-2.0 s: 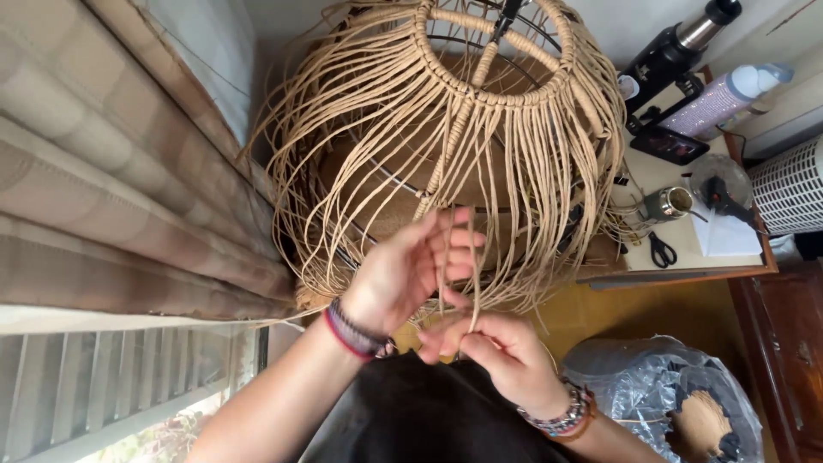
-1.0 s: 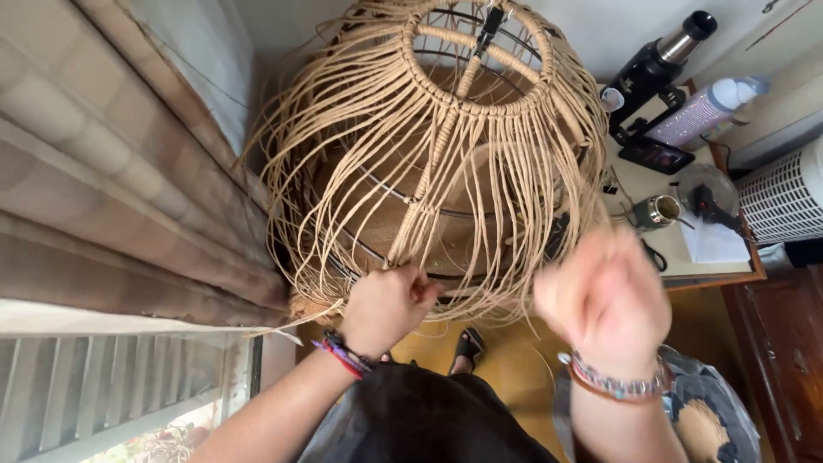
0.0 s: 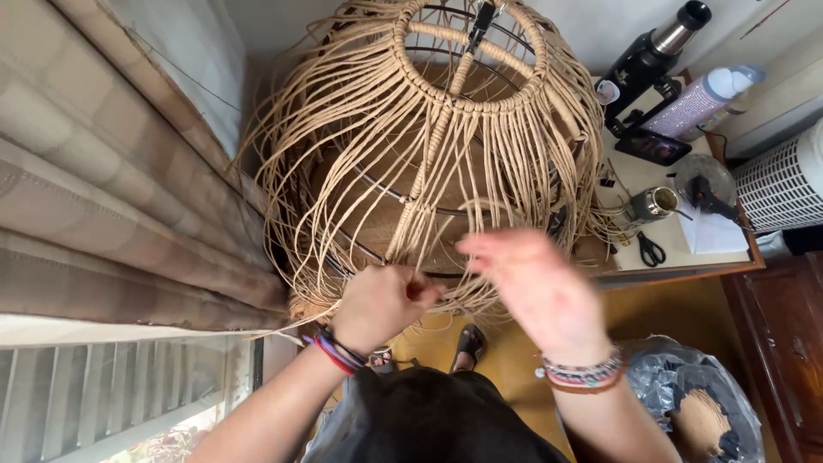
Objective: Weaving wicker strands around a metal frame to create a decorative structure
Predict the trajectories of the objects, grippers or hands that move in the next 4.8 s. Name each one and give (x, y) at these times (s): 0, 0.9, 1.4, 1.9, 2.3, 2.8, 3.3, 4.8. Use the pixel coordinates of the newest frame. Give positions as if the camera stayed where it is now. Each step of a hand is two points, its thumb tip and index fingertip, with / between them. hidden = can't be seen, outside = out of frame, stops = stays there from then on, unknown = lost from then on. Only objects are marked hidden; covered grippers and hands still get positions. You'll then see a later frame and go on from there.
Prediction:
tan wicker strand: (476, 212) (460, 254) (451, 259) (463, 244) (436, 310) (407, 244) hidden hidden
left hand: (441, 295)/(422, 305) (446, 288)/(431, 316) (444, 290)/(416, 318) (444, 295)/(426, 319) (427, 276)/(432, 319) (397, 269)/(403, 287) (385, 244)/(378, 235) (395, 247)/(374, 212)
right hand: (505, 279)/(489, 296) (457, 308)/(442, 296) (458, 294)/(441, 290) (452, 324)/(436, 310) (449, 336)/(450, 347) (480, 177)/(477, 160) (445, 138)/(438, 121) (450, 123)/(461, 117)

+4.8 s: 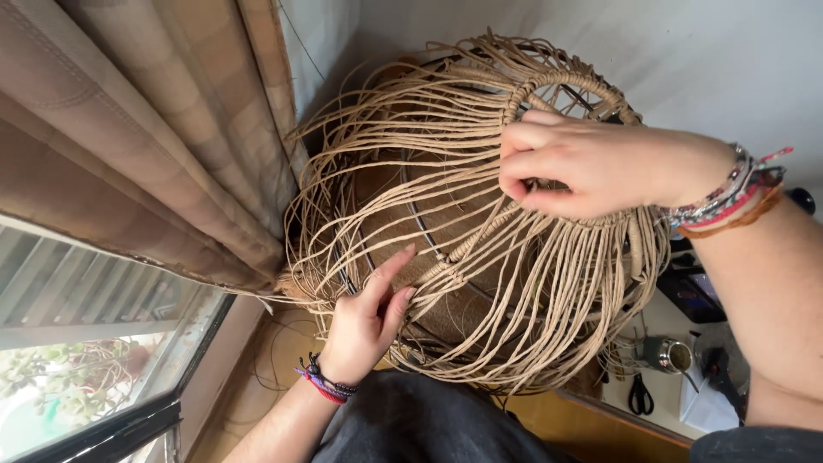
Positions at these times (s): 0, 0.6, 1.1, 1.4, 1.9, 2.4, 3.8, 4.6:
tan wicker strand: hidden hidden (450, 237) (456, 240) (485, 230) (504, 230) (528, 238) (536, 234)
left hand: (408, 292)/(405, 249) (407, 299)/(409, 278) (403, 279)/(388, 287) (401, 284)/(387, 301) (401, 289)/(387, 303) (400, 290)/(388, 305) (391, 265)/(388, 287) (380, 257)/(383, 274)
right hand: (522, 206)/(535, 206) (520, 233)/(540, 220) (506, 237)/(527, 221) (500, 201)/(545, 211) (526, 212)/(544, 232) (534, 263)/(564, 246) (580, 262)/(582, 245) (634, 259)/(634, 256)

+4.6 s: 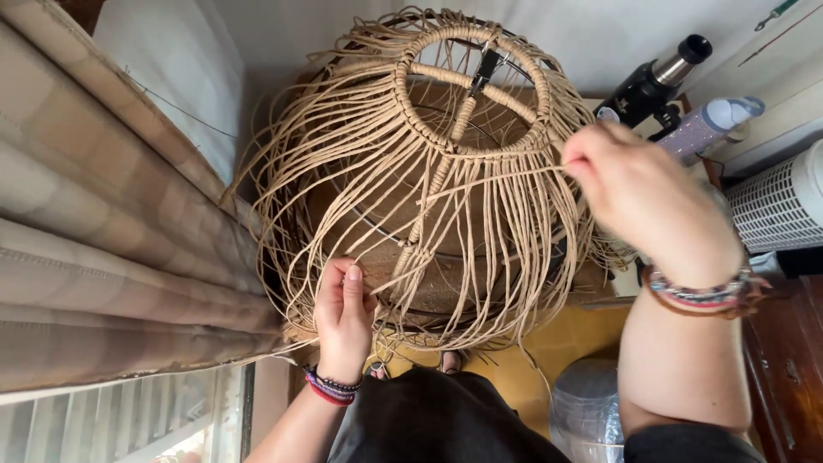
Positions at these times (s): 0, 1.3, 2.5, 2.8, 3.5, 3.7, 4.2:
tan wicker strand: (476, 184) (442, 233) (449, 268) (560, 116) (376, 192) (411, 195) (432, 224)
left hand: (354, 269)/(364, 282) (454, 329)/(452, 320) (448, 268)/(460, 255) (463, 280)/(459, 246) (470, 287)/(462, 248) (458, 280)/(464, 264) (448, 281)/(464, 288)
right hand: (563, 167)/(564, 163) (468, 225)/(453, 222) (465, 247)/(461, 239) (452, 258)/(450, 246) (450, 241)/(464, 242) (480, 293)/(493, 310) (489, 386)/(500, 394)

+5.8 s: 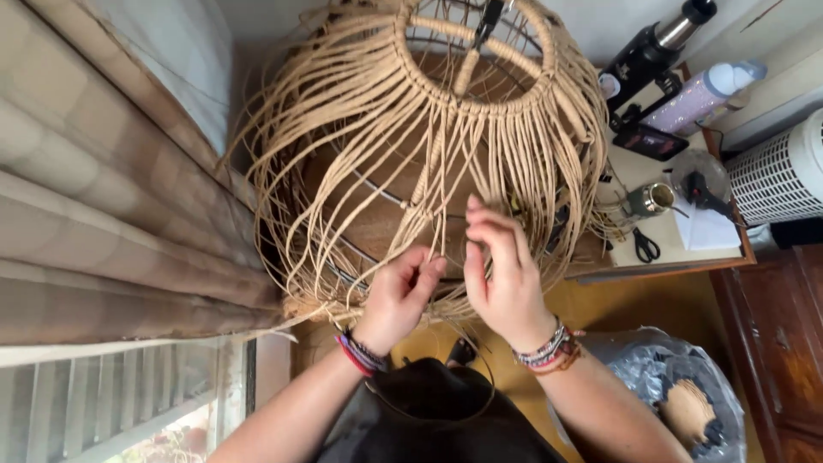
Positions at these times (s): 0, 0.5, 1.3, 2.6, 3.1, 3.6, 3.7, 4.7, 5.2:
tan wicker strand: (437, 238) (437, 238) (441, 236) (443, 239) (460, 305) (442, 291) (442, 292) (450, 287) (453, 282)
left hand: (441, 267)/(445, 276) (438, 270)/(432, 280) (448, 273)/(449, 297) (465, 277)/(471, 274) (417, 287)/(447, 264) (437, 282)/(463, 324) (437, 281)/(445, 335) (446, 297)/(458, 336) (448, 306)/(449, 338)
right hand: (470, 241)/(466, 234) (452, 227)/(449, 218) (450, 229)/(454, 237) (475, 227)/(464, 183) (453, 385)/(444, 402) (461, 365)/(475, 380) (466, 349)/(479, 365) (472, 356)/(465, 364) (472, 350)/(464, 359)

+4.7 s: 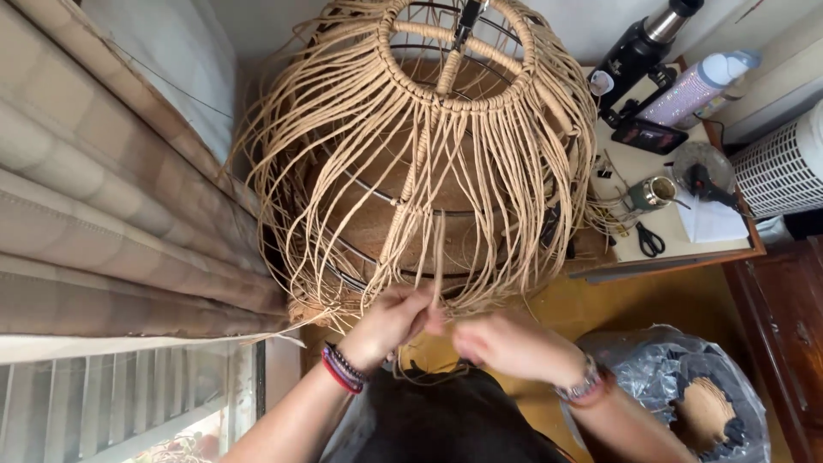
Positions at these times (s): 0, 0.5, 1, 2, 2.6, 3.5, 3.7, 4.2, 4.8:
tan wicker strand: (438, 277) (441, 272) (434, 281) (457, 273) (428, 263) hidden hidden hidden hidden
tan wicker strand: hidden hidden hidden hidden hidden (495, 191) (448, 230) (438, 223) (445, 227)
left hand: (434, 287)/(448, 324) (436, 294)/(438, 326) (437, 291)/(446, 328) (437, 297)/(434, 332) (425, 291)/(428, 295) (395, 263)/(418, 275) (411, 267)/(431, 279) (424, 265)/(422, 290) (431, 267)/(435, 299)
right hand: (462, 343)/(456, 352) (462, 337)/(455, 347) (464, 330)/(443, 307) (474, 338)/(463, 342) (495, 324)/(506, 337) (503, 191)/(496, 197) (444, 280)/(436, 285) (459, 275)/(473, 248) (474, 233)/(468, 224)

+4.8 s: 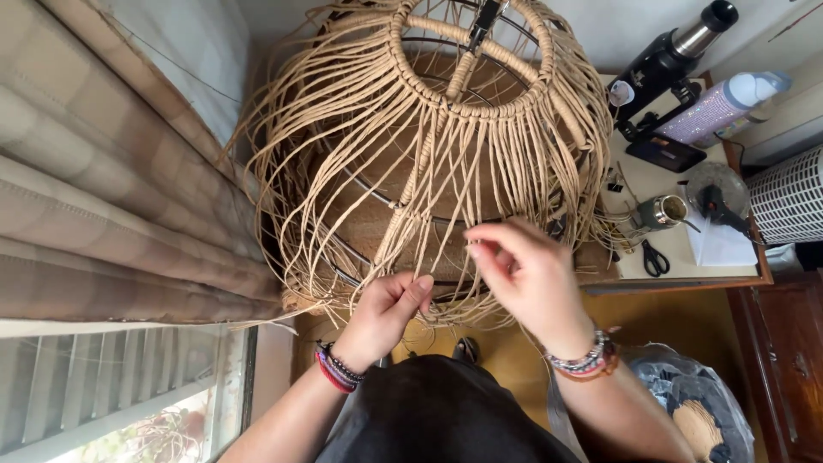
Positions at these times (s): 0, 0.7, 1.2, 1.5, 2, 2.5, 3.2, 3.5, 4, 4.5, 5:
tan wicker strand: (445, 238) (429, 231) (433, 224) (425, 222) (432, 230) (428, 225) (433, 239) (433, 240) (433, 222) (442, 226) (475, 250)
left hand: (427, 278)/(429, 311) (413, 270)/(398, 294) (413, 271)/(400, 298) (400, 268)/(385, 298) (411, 271)/(397, 296) (401, 276)/(400, 275) (442, 287)/(435, 295) (437, 281)/(443, 298) (449, 257)/(453, 263) (458, 283)/(464, 250) (408, 299)/(425, 283)
right hand: (474, 248)/(468, 239) (473, 235)/(468, 232) (459, 283)/(457, 266) (500, 275)/(510, 255) (454, 225)/(452, 219) (435, 225)/(438, 232) (437, 224)/(444, 241) (437, 226)/(440, 235) (431, 232)/(434, 229) (465, 225)/(470, 172) (462, 292)/(461, 282)

